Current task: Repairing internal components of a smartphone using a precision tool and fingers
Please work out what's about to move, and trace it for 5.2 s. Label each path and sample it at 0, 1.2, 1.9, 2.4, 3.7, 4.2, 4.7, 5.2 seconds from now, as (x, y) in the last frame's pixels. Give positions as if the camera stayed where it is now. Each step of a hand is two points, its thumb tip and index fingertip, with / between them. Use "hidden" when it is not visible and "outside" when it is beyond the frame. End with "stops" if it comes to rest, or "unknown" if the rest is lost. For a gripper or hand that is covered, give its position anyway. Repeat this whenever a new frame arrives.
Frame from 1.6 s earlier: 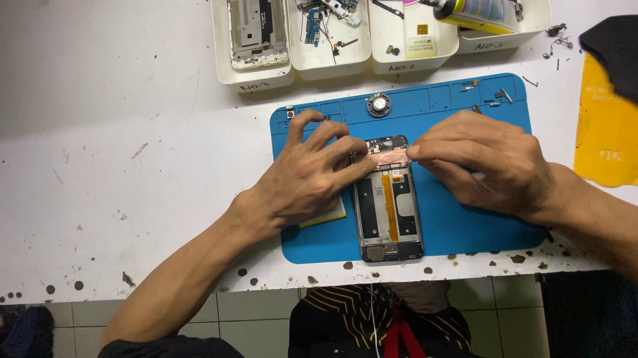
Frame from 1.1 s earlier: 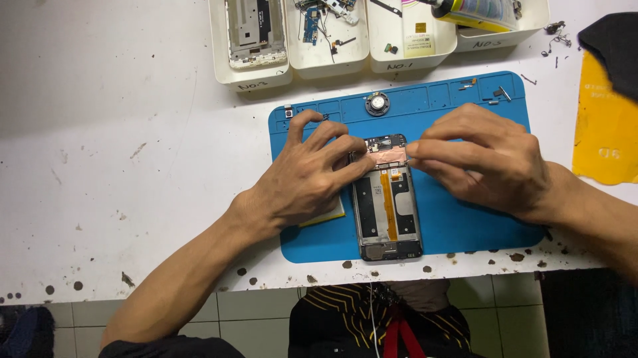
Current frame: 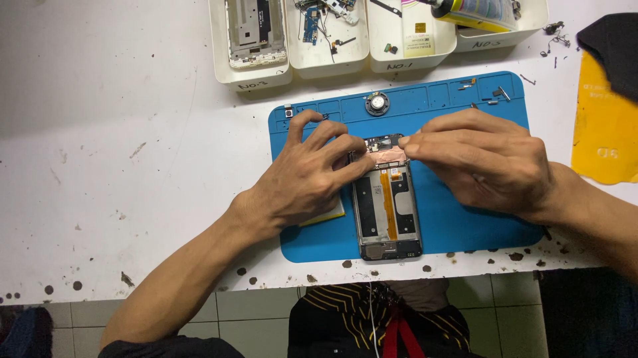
left hand: (362, 174)/(374, 157) (358, 163)/(373, 157) (351, 163)/(371, 158) (356, 163)/(373, 157) (366, 174)/(374, 157) (361, 169)/(373, 157) (334, 153)/(352, 128) (346, 142)/(368, 116)
right hand: (419, 154)/(412, 148) (411, 159)/(407, 147) (410, 161)/(404, 147) (410, 162)/(406, 155) (408, 165)/(408, 152) (405, 171)/(412, 152) (435, 126)/(434, 100) (431, 124)/(431, 111)

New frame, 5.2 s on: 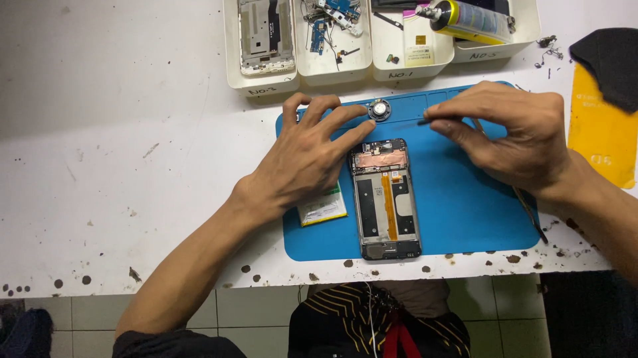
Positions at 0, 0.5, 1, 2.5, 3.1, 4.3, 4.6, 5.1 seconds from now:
small precision screwdriver: (431, 120) (403, 124) (401, 128) (403, 130) (418, 138) (332, 106) stops
left hand: (350, 146)/(371, 122) (357, 145)/(375, 119) (352, 145)/(374, 119) (349, 145)/(374, 118) (338, 136)/(363, 104) (195, 90)/(191, 76) stops
right hand: (430, 129)/(430, 116) (417, 142)/(408, 128) (411, 147)/(407, 135) (411, 148)/(412, 140) (420, 149)/(417, 132) (331, 114)/(327, 106) (329, 123)/(319, 113) (330, 119)/(320, 109)

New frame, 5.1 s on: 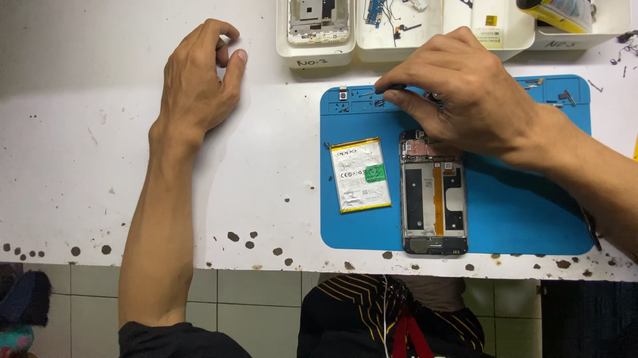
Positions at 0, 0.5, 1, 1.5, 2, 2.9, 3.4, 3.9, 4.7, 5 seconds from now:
small precision screwdriver: (393, 88) (469, 85) (474, 127) (465, 131) (465, 132) (464, 132) (465, 133) (465, 136) (463, 141) (463, 142)
left hand: (237, 56)/(234, 43) (237, 56)/(235, 43) (236, 55)/(236, 45) (236, 54)/(238, 44) (236, 55)/(239, 43) (236, 55)/(239, 43) (246, 58)/(248, 42) (398, 183)/(414, 153) (405, 191)/(426, 159) (403, 193)/(427, 158)
right hand: (389, 100)/(381, 87) (491, 78)/(483, 64) (489, 124)/(484, 108) (477, 131)/(474, 113) (476, 131)/(473, 113) (477, 130)/(475, 114) (476, 132)/(477, 114) (480, 137)/(481, 119) (481, 141)/(479, 124) (477, 143)/(478, 127)

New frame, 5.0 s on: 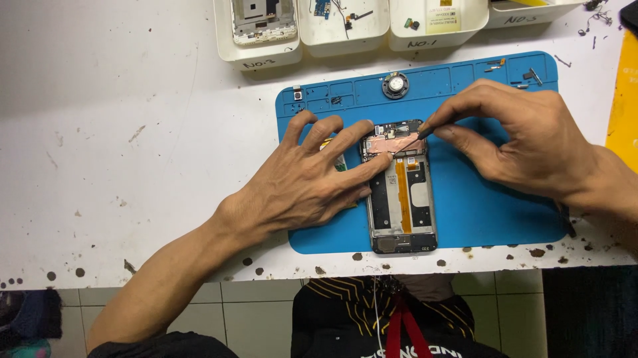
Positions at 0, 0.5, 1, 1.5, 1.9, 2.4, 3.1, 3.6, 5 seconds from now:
small precision screwdriver: (423, 135) (413, 146) hidden hidden hidden hidden (407, 145) hidden hidden
left hand: (367, 192)/(387, 155) (367, 192)/(385, 157) (365, 187)/(376, 155) (363, 188)/(377, 155) (363, 183)/(372, 145) (338, 149)/(335, 135) (345, 157)/(344, 146) (343, 156)/(345, 146) (401, 258)/(398, 229)
right hand: (438, 134)/(436, 118) (424, 146)/(413, 130) (427, 145)/(394, 137) (414, 157)/(385, 144) (414, 153)/(382, 142) (410, 154)/(400, 140) (419, 143)/(405, 131) (418, 152)/(403, 141) (410, 160)/(401, 153)

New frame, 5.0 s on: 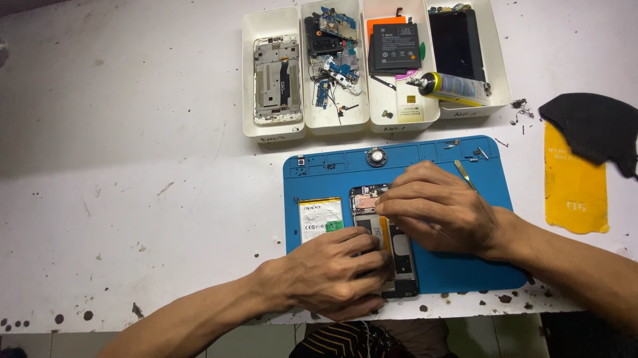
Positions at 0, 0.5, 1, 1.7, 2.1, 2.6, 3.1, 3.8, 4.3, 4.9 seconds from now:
left hand: (386, 300)/(382, 274) (388, 305)/(386, 274) (362, 235)/(368, 207) (359, 230)/(369, 207) stops

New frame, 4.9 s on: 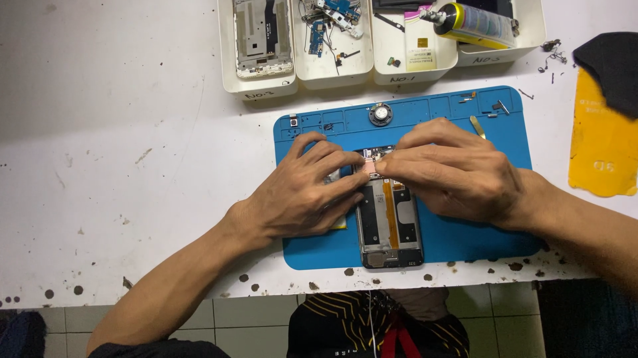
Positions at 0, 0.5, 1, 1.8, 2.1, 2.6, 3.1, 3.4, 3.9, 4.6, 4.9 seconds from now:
right hand: (396, 171)/(379, 165) (390, 176)/(382, 163) (396, 174)/(382, 169) (385, 174)/(380, 161) (386, 173)/(381, 159) (386, 174)/(374, 167) (383, 176)/(380, 162) (381, 180)/(376, 162) (394, 177)/(376, 174) (383, 196)/(367, 184) (386, 177)/(375, 167)

